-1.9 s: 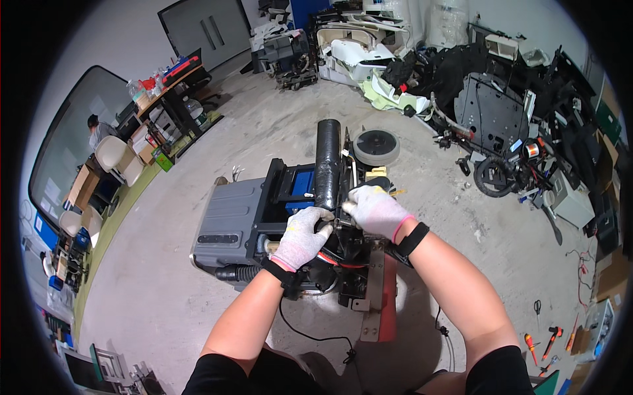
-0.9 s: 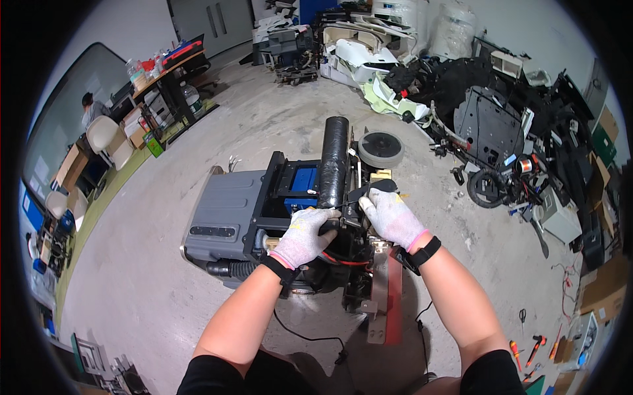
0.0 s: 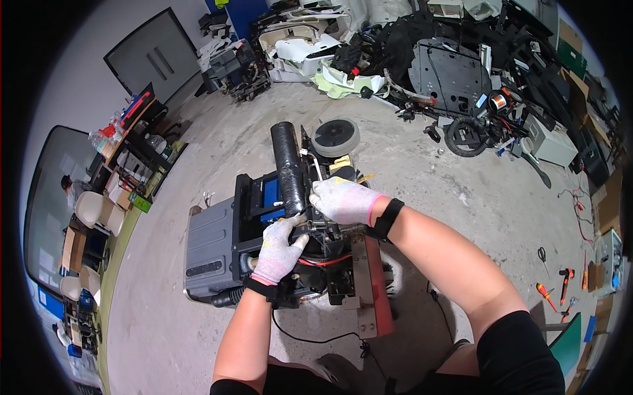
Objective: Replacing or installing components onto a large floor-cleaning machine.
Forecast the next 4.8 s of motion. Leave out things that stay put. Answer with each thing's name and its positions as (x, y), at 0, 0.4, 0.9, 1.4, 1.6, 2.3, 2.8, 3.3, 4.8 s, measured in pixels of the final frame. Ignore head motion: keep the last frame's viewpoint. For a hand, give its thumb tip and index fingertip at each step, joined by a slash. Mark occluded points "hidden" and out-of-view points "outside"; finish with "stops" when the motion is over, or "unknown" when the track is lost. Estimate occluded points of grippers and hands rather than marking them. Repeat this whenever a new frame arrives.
dark metal hex key: (311, 208) (304, 213) (308, 215) (318, 228) (318, 225) (319, 219) (312, 209) (314, 209) (331, 223)
left hand: (303, 238)/(301, 222) (303, 237)/(301, 221) (304, 236)/(300, 217) (307, 237)/(304, 219) (309, 236)/(306, 218) (309, 236)/(306, 219) (306, 238)/(302, 218) (313, 239)/(305, 223) (320, 219)/(319, 217)
right hand: (319, 206)/(319, 202) (312, 210)/(312, 205) (311, 206)/(315, 204) (324, 260)/(333, 251) (334, 256)/(339, 247) (343, 229)/(339, 223) (320, 199)/(321, 197) (321, 194)/(322, 195) (335, 231)/(343, 223)

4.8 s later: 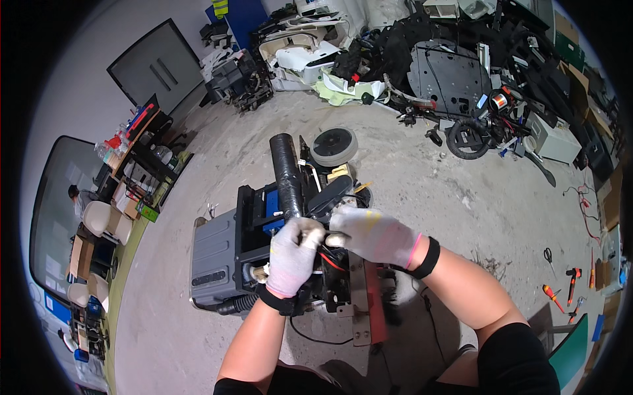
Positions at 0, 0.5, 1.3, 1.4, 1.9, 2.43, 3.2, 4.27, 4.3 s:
dark metal hex key: (327, 233) (342, 222) (333, 229) (335, 230) (341, 229) stops
left hand: (317, 229)/(316, 227) (314, 232)/(311, 228) (306, 239)/(308, 233) (310, 238)/(313, 231) (333, 240)/(333, 232) stops
right hand: (331, 240)/(339, 232) (362, 226)/(362, 232) (352, 224)/(357, 237) (354, 228)/(356, 239) (353, 232)/(354, 239) (362, 234)/(353, 225) (356, 217)/(373, 237) (355, 231)/(362, 228) (354, 231)/(360, 230)

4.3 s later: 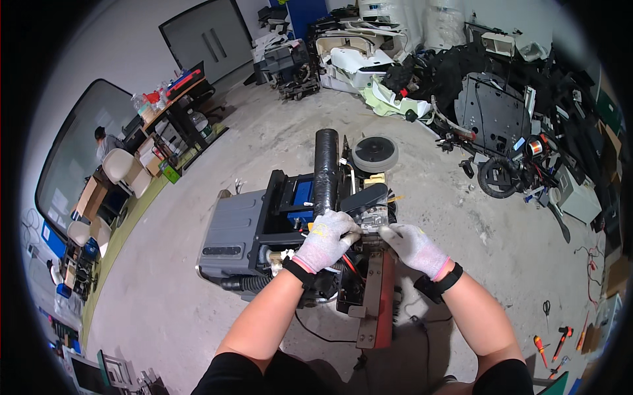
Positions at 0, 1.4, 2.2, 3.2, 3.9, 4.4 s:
left hand: (355, 238)/(356, 234) (352, 241)/(355, 234) (351, 240)/(351, 233) (345, 239)/(343, 233) (351, 240)/(352, 233) (352, 239)/(352, 233)
right hand: (380, 238)/(385, 238) (381, 240)/(385, 236) (380, 229)/(384, 233) (377, 232)/(379, 230) (378, 244)/(385, 232) (381, 234)/(384, 225)

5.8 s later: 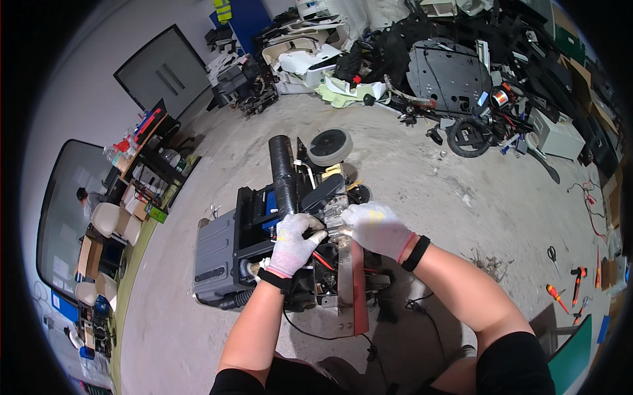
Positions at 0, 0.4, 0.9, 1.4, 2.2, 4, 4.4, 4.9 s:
dark metal hex key: (336, 227) (334, 226) (350, 223) (339, 261) (340, 267) hidden hidden hidden
gray and black floor-cleaning machine: (274, 247) (274, 247) (274, 247) (260, 249) (268, 256) (255, 256) (251, 255) (240, 255)
left hand: (323, 236)/(319, 229) (288, 251)/(276, 238) (274, 252)/(255, 233) (188, 270)/(179, 275) (195, 289)/(202, 297) (281, 268)/(268, 260) (277, 271)/(268, 258) (290, 254)/(274, 246)
right hand: (348, 226)/(352, 222) (346, 221)/(353, 218) (367, 197)/(365, 193) (341, 270)/(338, 260) (346, 273)/(348, 269) (341, 274)/(345, 269) stops

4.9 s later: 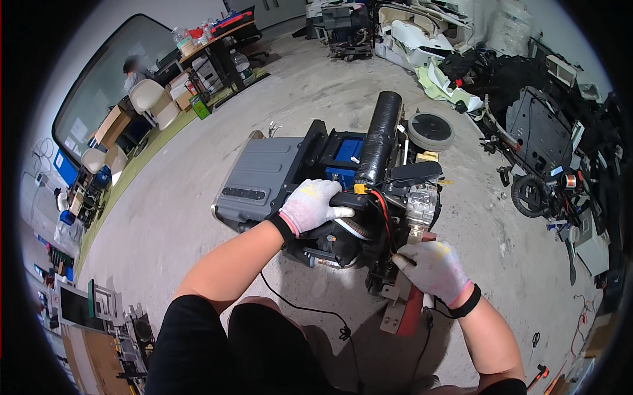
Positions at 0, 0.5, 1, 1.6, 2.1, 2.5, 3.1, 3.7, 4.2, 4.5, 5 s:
red and black cable with yellow connector: (383, 205) (383, 205) (381, 208) (379, 183) (487, 230) (345, 104) (333, 164) stops
left hand: (352, 214)/(336, 196) (310, 119)/(309, 125) (371, 202)/(387, 180) (385, 144)/(375, 134) (482, 234)/(486, 219) (376, 85)/(349, 70) (337, 208)/(331, 181) (281, 203)/(277, 183) (280, 202)/(277, 184) (300, 262)/(296, 240) (317, 270)/(317, 250)
right hand: (397, 258)/(405, 258) (402, 258)/(403, 254) (399, 255)/(405, 251) (395, 256)/(399, 254) (392, 258)/(398, 257) (396, 261)/(398, 256) (392, 262)/(401, 261) (417, 266)/(420, 266) (466, 295)/(472, 291) (442, 332)/(447, 324) (337, 278)/(347, 269)

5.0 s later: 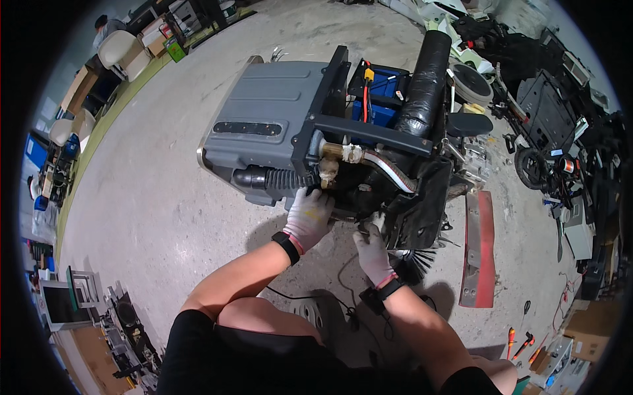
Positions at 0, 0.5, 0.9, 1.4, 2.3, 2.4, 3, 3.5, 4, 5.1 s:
left hand: (330, 225)/(330, 201) (286, 199)/(278, 182) (313, 158)/(322, 123) (315, 146)/(325, 116) (318, 146)/(336, 114) (317, 147)/(335, 115) (315, 146)/(335, 116) (318, 145)/(335, 116) stops
right hand: (353, 235)/(363, 223) (350, 197)/(367, 171) (361, 184)/(381, 151) (369, 173)/(385, 163) (472, 265)/(452, 231) (451, 293)/(443, 253) (440, 284)/(447, 262) (486, 231)/(478, 220) (417, 262)/(421, 253) (430, 264)/(423, 252)

